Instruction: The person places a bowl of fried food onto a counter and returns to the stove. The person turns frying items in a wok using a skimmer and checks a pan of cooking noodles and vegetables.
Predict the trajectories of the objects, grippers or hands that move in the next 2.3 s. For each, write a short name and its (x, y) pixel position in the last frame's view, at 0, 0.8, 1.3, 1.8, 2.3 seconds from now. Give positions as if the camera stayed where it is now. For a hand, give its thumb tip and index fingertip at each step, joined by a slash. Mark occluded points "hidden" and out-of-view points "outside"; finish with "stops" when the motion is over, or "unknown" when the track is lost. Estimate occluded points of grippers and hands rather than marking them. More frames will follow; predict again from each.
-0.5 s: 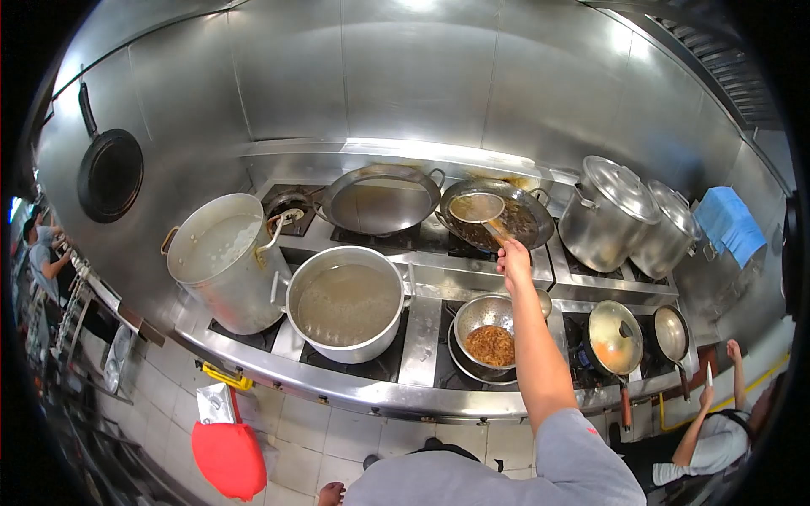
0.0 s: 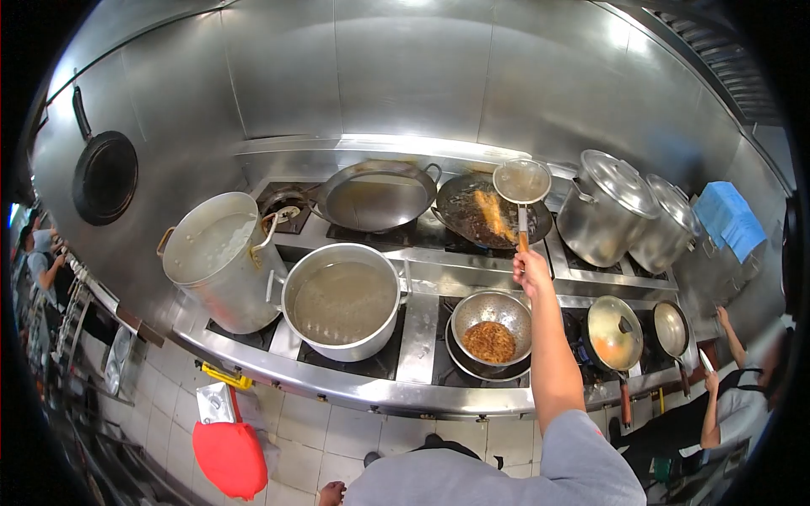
wire mesh skimmer with wooden handle: (521, 191) (515, 226) (524, 217) (523, 204) (519, 206)
right hand: (523, 246)/(522, 245) (540, 255)/(536, 252) (543, 253)/(541, 246) (543, 245)/(546, 230) (533, 248)/(538, 236)

